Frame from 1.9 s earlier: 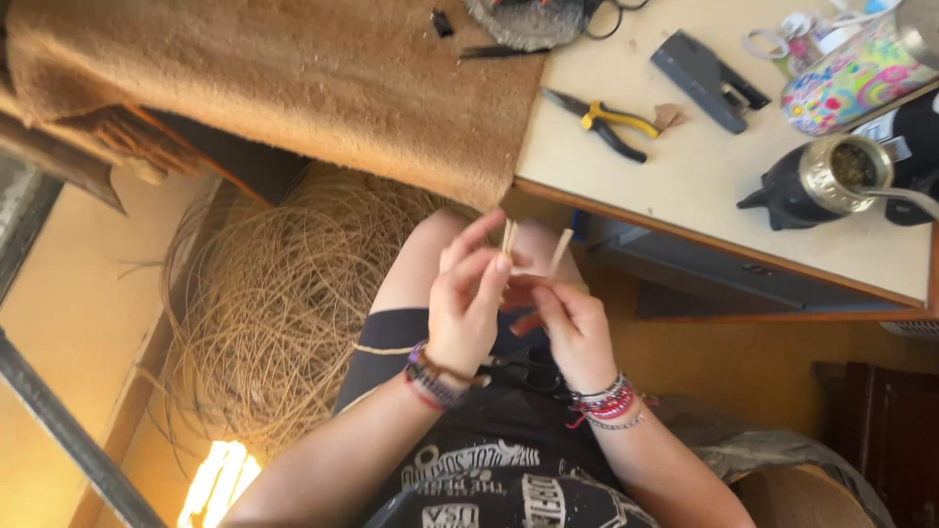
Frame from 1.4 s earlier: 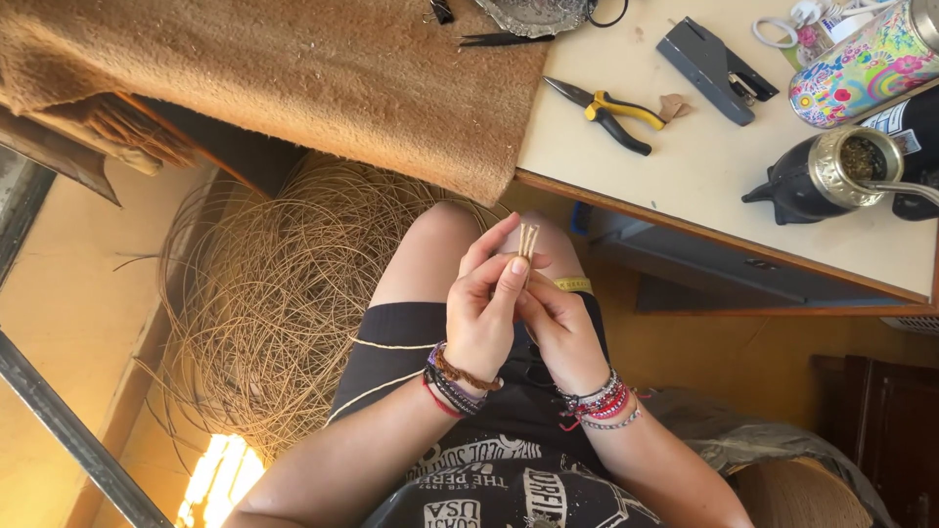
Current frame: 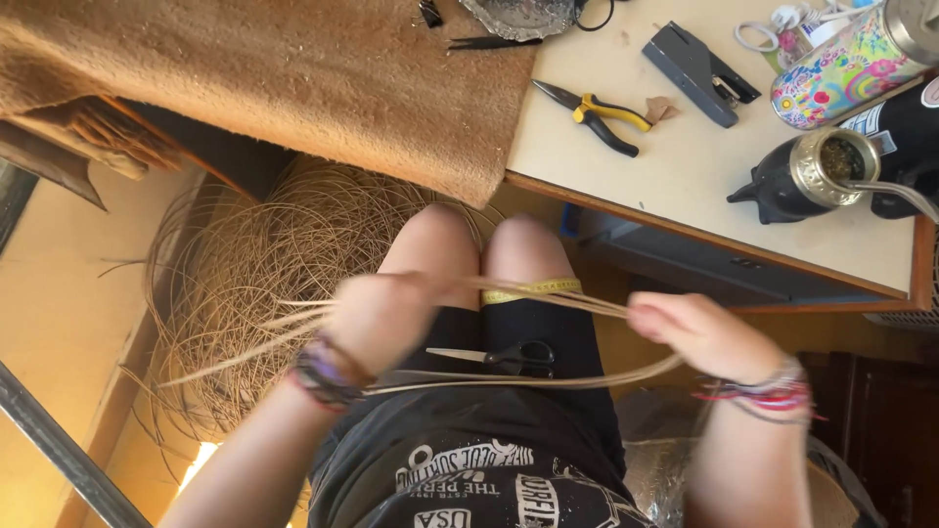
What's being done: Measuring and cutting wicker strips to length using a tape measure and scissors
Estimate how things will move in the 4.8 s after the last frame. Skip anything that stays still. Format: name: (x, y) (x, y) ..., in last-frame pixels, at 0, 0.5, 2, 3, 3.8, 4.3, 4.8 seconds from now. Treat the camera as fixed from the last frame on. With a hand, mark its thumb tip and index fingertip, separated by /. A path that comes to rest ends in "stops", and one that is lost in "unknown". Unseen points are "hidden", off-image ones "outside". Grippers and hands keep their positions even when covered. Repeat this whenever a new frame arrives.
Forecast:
bundle of cut wicker strips: (469, 285) (443, 349) (446, 346) (498, 289) (476, 273) (473, 327) (483, 318)
long wicker strand: (587, 383) (587, 391) (593, 387) (615, 386) (579, 290) (550, 328) (534, 313)
left hand: (418, 293)/(443, 283) (578, 360)/(554, 333) (591, 365)/(563, 326) (470, 280)/(457, 269) (411, 281)/(399, 284) (543, 335)/(517, 336) (505, 330)/(488, 280)
right hand: (638, 318)/(637, 336) (566, 343)/(578, 353) (584, 340)/(582, 348) (645, 315)/(647, 325) (660, 312)/(656, 324) (571, 328)/(553, 330) (582, 310)/(555, 300)

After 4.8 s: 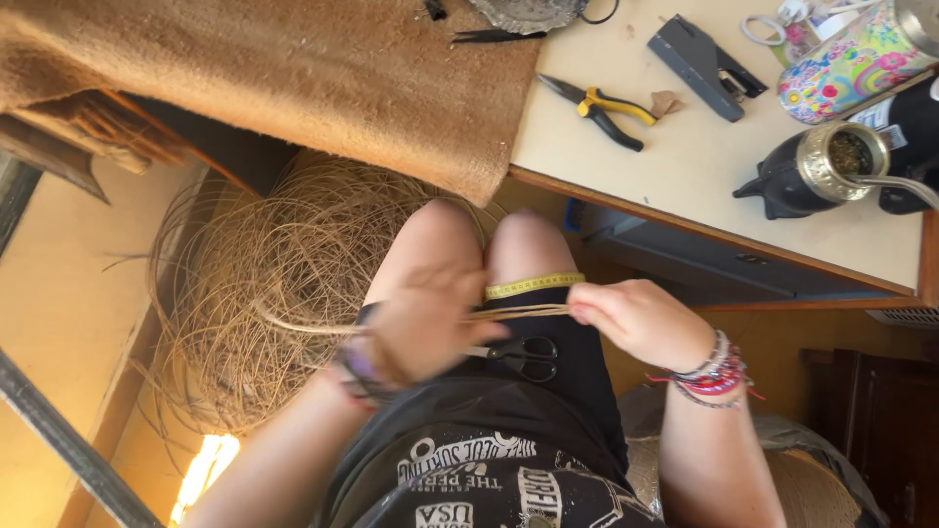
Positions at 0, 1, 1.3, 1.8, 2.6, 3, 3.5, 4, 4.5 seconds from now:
black-handled scissors: (506, 353) (552, 333) (558, 312) (570, 315) (510, 363) stops
bundle of cut wicker strips: (484, 315) (460, 262) (503, 311) (532, 324) (498, 282) (500, 280) (502, 283) (504, 254) (507, 249)
long wicker strand: (536, 311) (582, 241) (605, 281) (570, 326) (528, 270) (552, 254) (567, 257) (515, 288) (516, 278)
left hand: (506, 328)/(489, 277) (459, 272)/(462, 298) (497, 317)/(493, 343) (529, 335)/(526, 367) (495, 289)/(502, 318) (499, 287)/(504, 311) (500, 291)/(509, 315) (504, 264)/(528, 260) (505, 250)/(527, 269)
right hand: (584, 308)/(556, 297) (544, 369)/(541, 339) (560, 367)/(529, 335) (566, 359)/(550, 352) (520, 292)/(522, 282) (577, 277)/(551, 254) (577, 277)/(554, 252) (515, 291)/(536, 284) (467, 343)/(467, 307)

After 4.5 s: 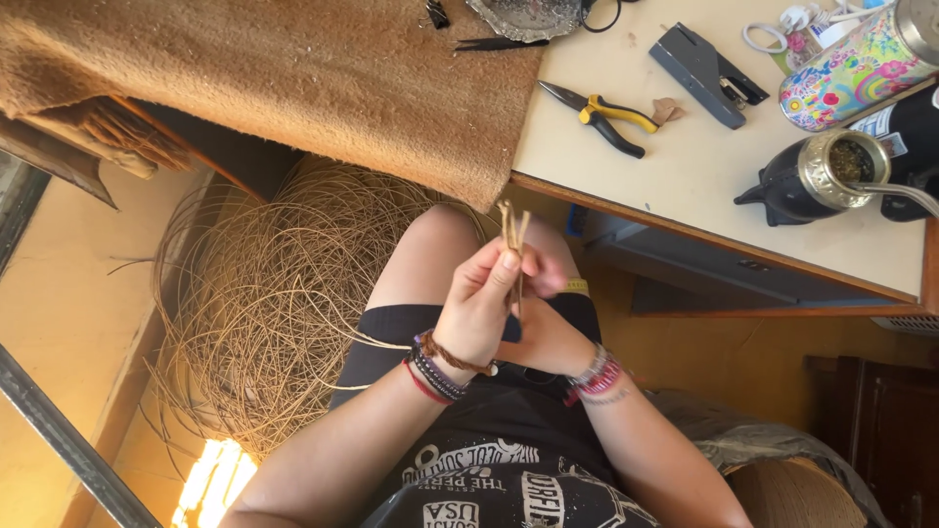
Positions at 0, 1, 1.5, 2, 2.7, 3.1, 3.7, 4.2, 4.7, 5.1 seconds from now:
bundle of cut wicker strips: (512, 249) (457, 294) (477, 331) (504, 320) (493, 313) (487, 271) (506, 295) (431, 348) (451, 311) (444, 316)
long wicker strand: (521, 279) (575, 305) (559, 332) (578, 335) (590, 325) (606, 299) (588, 307) (567, 311) (547, 314) (548, 320)
left hand: (510, 251)/(533, 270) (272, 215)/(296, 218) (530, 343)/(528, 341) (523, 347)/(487, 238) (487, 354)/(480, 244) (391, 280)/(397, 274) (472, 266)/(467, 251) (570, 359)/(549, 349) (442, 320)/(425, 296) (490, 317)/(466, 333)
right hand: (472, 344)/(472, 308) (662, 332)/(683, 356) (584, 343)/(591, 344) (620, 356)/(629, 367) (649, 348)/(645, 351) (690, 334)/(693, 350) (648, 336)/(647, 340) (577, 344)/(554, 333) (604, 330)/(589, 323) (600, 331)/(579, 317)

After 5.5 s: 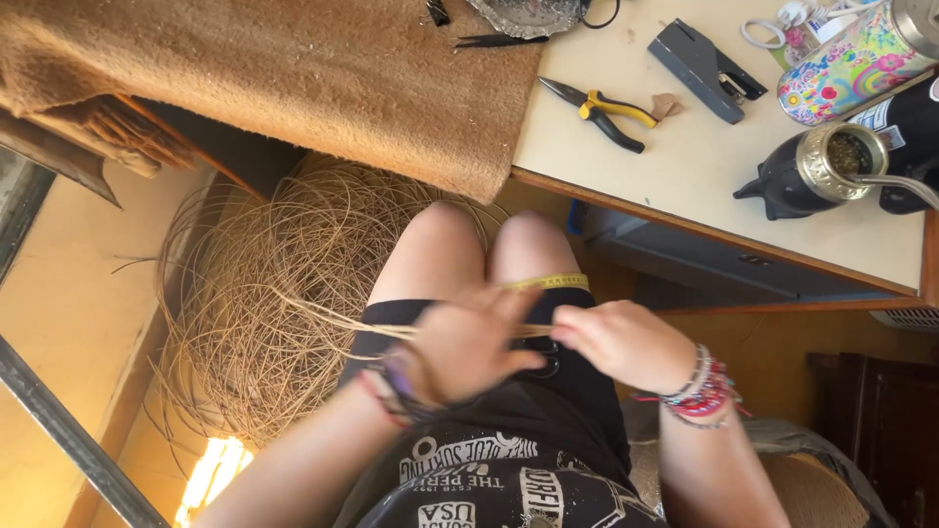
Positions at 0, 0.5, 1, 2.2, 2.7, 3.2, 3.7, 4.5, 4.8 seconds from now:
black-handled scissors: (534, 353) (534, 353) (496, 347) (579, 299) (513, 355) (533, 361) stops
bundle of cut wicker strips: (403, 331) (417, 337) (466, 263) (527, 310) (468, 255) (478, 236) (512, 253) (457, 275) (459, 284)
long wicker strand: (536, 331) (539, 318) (601, 313) (593, 274) (543, 290) (530, 267) (524, 304) (584, 255) (592, 261)
left hand: (543, 365)/(537, 286) (552, 364)/(522, 304) (466, 273)/(468, 294) (521, 328)/(519, 361) (472, 268)/(482, 301) (487, 243)/(507, 252) (519, 261)/(539, 286) (338, 208)/(366, 217) (322, 214)/(345, 216)
right hand: (569, 333)/(545, 324) (567, 320)/(542, 303) (533, 370)/(512, 338) (560, 358)/(553, 356) (537, 367)/(530, 357) (521, 307)/(511, 314) (501, 334)/(511, 309) (602, 319)/(614, 323) (632, 328)/(622, 341)

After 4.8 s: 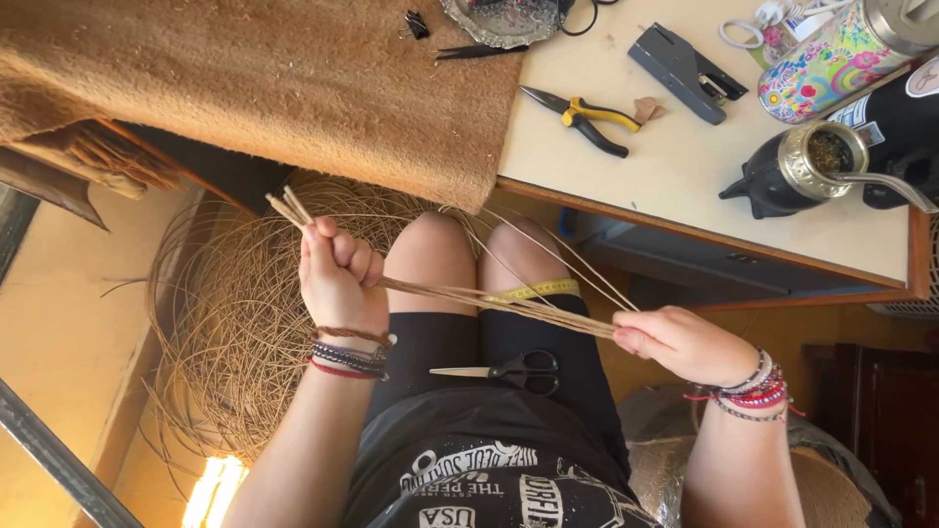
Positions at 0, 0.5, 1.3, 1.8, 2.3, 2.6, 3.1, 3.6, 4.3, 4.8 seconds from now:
bundle of cut wicker strips: (448, 293) (433, 330) (438, 350) (478, 312) (479, 283) (493, 331) (472, 282) (519, 330) (494, 305) (420, 359)
long wicker strand: (580, 264) (573, 263) (579, 273) (616, 279) (609, 367) (598, 375) (579, 294) (572, 283) (571, 311) (572, 315)
left hand: (306, 228)/(329, 230) (567, 339)/(542, 313) (581, 363)/(545, 354) (440, 320)/(419, 271) (396, 289)/(412, 278) (517, 366)/(491, 266) (399, 279)/(384, 283) (510, 345)/(518, 335) (470, 304)/(454, 249) (556, 363)/(533, 331)
right hand: (624, 330)/(614, 342) (547, 338)/(564, 343) (582, 354)/(603, 361) (665, 351)/(662, 355) (693, 339)/(694, 354) (619, 349)/(630, 356) (684, 338)/(706, 361) (610, 346)/(622, 351) (615, 332)/(617, 334) (551, 342)/(540, 344)

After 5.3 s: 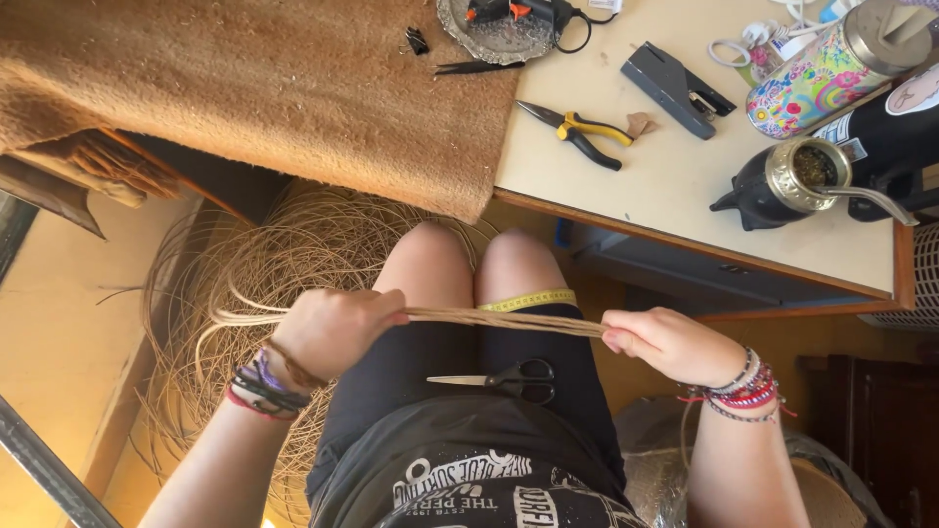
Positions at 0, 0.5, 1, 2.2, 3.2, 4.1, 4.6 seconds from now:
black-handled scissors: (500, 380) (500, 380) (493, 376) (545, 333) (539, 341) (486, 376) (486, 376)
bundle of cut wicker strips: (448, 315) (417, 346) (454, 262) (500, 324) (482, 319) (438, 290) (409, 280)
long wicker strand: (565, 327) (558, 307) (552, 288) (592, 318) (560, 316) (529, 357) (586, 344)
left hand: (405, 316)/(402, 307) (539, 333)/(523, 304) (458, 276)/(454, 300) (493, 331)/(483, 368) (482, 336)/(476, 370) (443, 296)/(430, 329) (413, 293)/(406, 292)
right hand: (613, 335)/(608, 347) (527, 322)/(512, 309) (530, 389)/(514, 360) (546, 388)/(517, 358) (528, 388)/(524, 372) (527, 308)/(519, 319) (495, 389)/(501, 376)

